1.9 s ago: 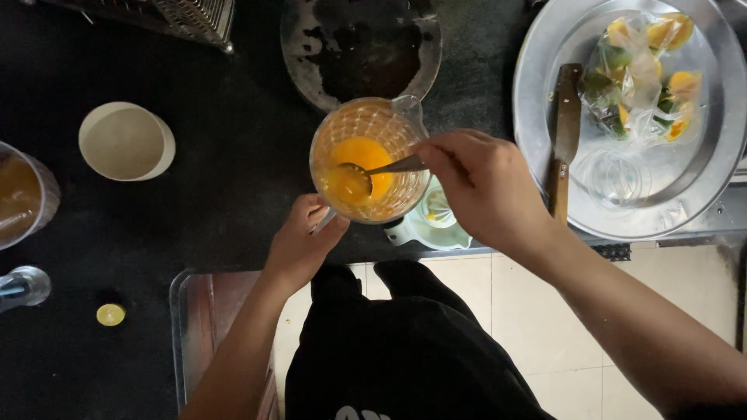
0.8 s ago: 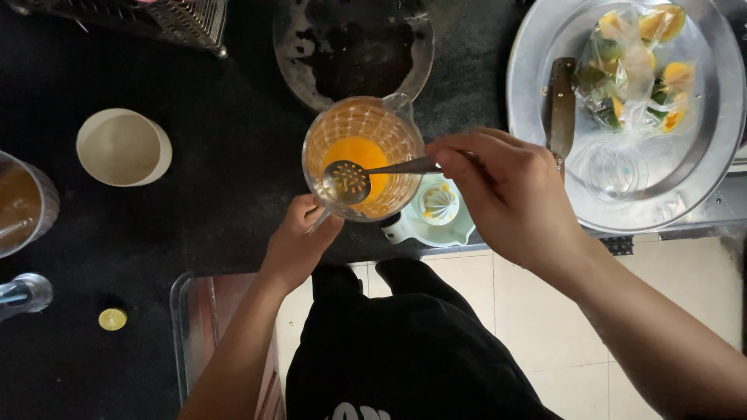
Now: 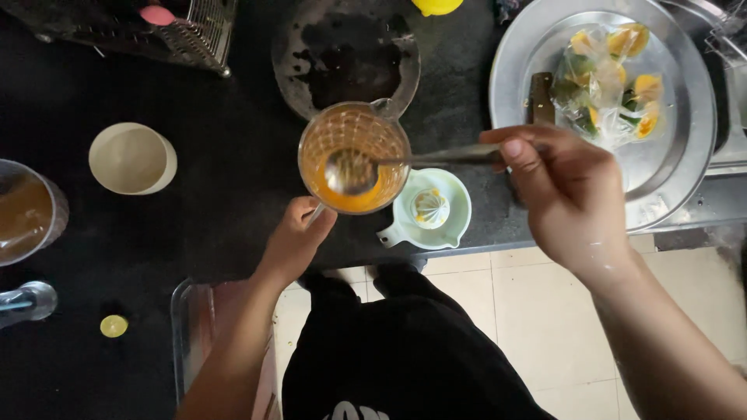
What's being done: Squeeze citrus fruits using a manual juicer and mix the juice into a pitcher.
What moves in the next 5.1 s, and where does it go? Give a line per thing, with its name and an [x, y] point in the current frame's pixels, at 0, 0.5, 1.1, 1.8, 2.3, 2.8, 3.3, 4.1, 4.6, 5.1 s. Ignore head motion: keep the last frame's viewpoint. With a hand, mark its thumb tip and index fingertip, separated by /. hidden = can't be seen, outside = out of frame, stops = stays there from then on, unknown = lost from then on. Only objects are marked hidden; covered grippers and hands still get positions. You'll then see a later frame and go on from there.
clear patterned pitcher: [354, 159] [353, 156] [309, 170] stops
slotted metal spoon: [414, 161] [445, 146] [689, 97] [640, 122] [573, 107] [525, 130] [513, 105] stops
small cream bowl: [132, 159] [132, 159] [132, 159] [132, 159] [132, 159] [132, 159] [132, 159] [178, 143] [164, 121] [385, 52]
left hand: [328, 215]/[316, 206] [328, 206]/[317, 201] [310, 220]/[271, 187] [310, 215]/[272, 185] [302, 196]/[312, 207] [332, 198]/[329, 220] [228, 144]/[223, 137] [161, 123]/[176, 107] [159, 112]/[174, 106] [102, 40]/[65, 28]
right hand: [509, 146]/[492, 143] [586, 121]/[553, 121] [732, 181]/[712, 168] [641, 175]/[641, 161] [588, 166]/[582, 155] [524, 158]/[513, 161] [434, 68]/[446, 59] [155, 37]/[163, 4] [174, 168]/[152, 76] [339, 75]/[393, 14]

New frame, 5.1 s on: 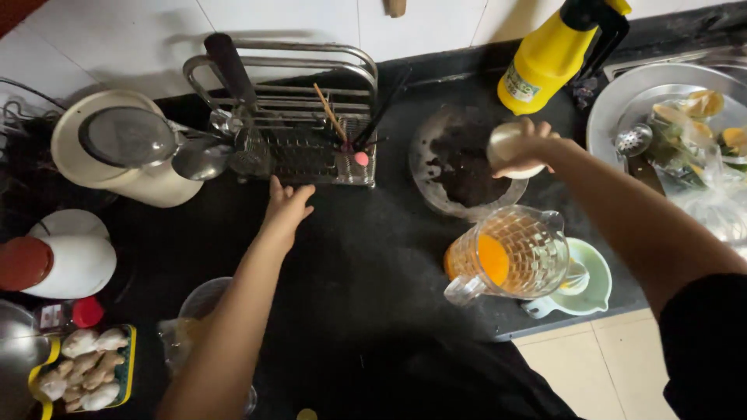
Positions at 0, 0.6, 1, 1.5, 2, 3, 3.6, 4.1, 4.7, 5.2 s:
small cream bowl: [515, 150] [532, 151] [567, 163] stops
cream plastic container: [134, 157] [134, 157] [134, 157] [155, 151] [189, 196] [338, 288] [506, 365] stops
round cream lid: [107, 139] [107, 139] [107, 139] [131, 134] [174, 175] [327, 239] [414, 269] [406, 264] [409, 238] [353, 302]
metal ladle: [205, 157] [205, 157] [205, 157] [205, 157] [205, 157] [488, 181] outside outside outside [680, 263]
left hand: [316, 183]/[276, 177] [371, 138]/[363, 127] [325, 201]/[332, 180] [159, 148]/[175, 164] [215, 186]/[214, 202] [364, 256]/[371, 265] [451, 316]/[461, 326] [467, 287]/[437, 264] [456, 252]/[428, 222] [322, 313]/[318, 322]
right hand: [485, 176]/[520, 121] [480, 147]/[505, 117] [420, 237]/[422, 204] [408, 252]/[407, 224] [307, 177]/[310, 180] [479, 210]/[496, 188] [680, 223]/[700, 167] outside/[703, 182] [717, 201]/[715, 208] [697, 209]/[678, 201]

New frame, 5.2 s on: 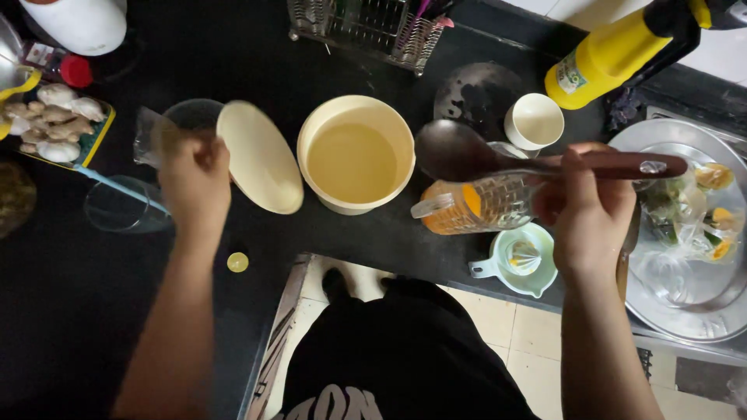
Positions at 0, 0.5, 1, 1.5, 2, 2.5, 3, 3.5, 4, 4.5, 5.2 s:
clear patterned pitcher: [479, 199] [479, 199] [479, 199] [479, 199] [434, 183] [319, 278] [237, 266] [221, 265] [211, 269] [218, 263] [212, 272]
round cream lid: [260, 157] [255, 196] [224, 152] [200, 144] stops
metal ladle: [537, 166] [533, 136] [532, 144] [535, 140] [527, 123] [418, 125] [349, 143] [330, 161] [355, 142] [269, 269] [324, 171]
left hand: [221, 146]/[214, 154] [221, 220]/[227, 214] [175, 153]/[174, 138] [325, 209]/[309, 191] [380, 195]/[380, 233] [273, 313]/[300, 343] [274, 288]/[262, 329] [269, 281]/[262, 318] [257, 277]/[261, 317] [273, 272]/[262, 312] [258, 280]/[260, 326]
right hand: [584, 156]/[574, 147] [577, 140]/[575, 130] [572, 142]/[569, 137] [618, 123]/[568, 129] [616, 117]/[567, 108] [461, 141]/[458, 134] [378, 145]/[369, 126] [390, 140]/[373, 138] [433, 132]/[415, 127] [354, 282]/[322, 277] [399, 153]/[377, 150]

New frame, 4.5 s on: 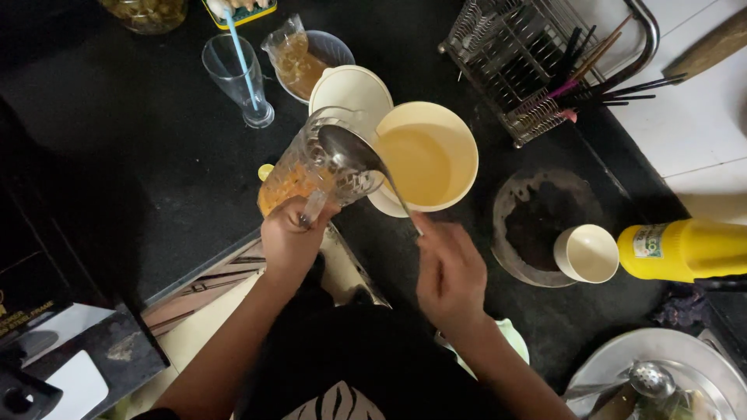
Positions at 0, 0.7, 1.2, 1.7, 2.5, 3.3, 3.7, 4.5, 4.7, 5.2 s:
metal ladle: [385, 181] [442, 165] [435, 176] [451, 166] [468, 165] [396, 173] [457, 161] [437, 177] [446, 174] [466, 160]
right hand: [429, 239]/[415, 213] [508, 189]/[491, 178] [477, 185]/[467, 178] [516, 187]/[501, 179] [538, 190]/[522, 178] [452, 199]/[440, 187] [516, 184]/[502, 174] [496, 194]/[482, 185] [507, 191]/[496, 184] [535, 189]/[521, 176]

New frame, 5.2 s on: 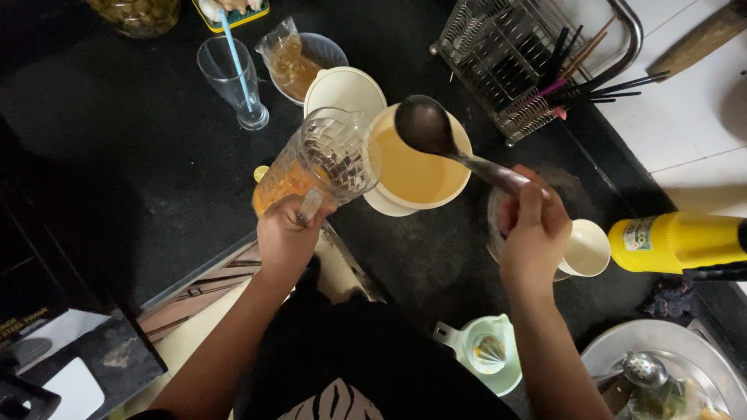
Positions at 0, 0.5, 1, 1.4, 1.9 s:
metal ladle: [465, 159] [383, 174] [468, 170] [444, 174] [439, 173]
right hand: [533, 188]/[518, 175] [432, 221]/[416, 199] [518, 188]/[498, 189] [466, 184]/[465, 173] [500, 189]/[487, 180]

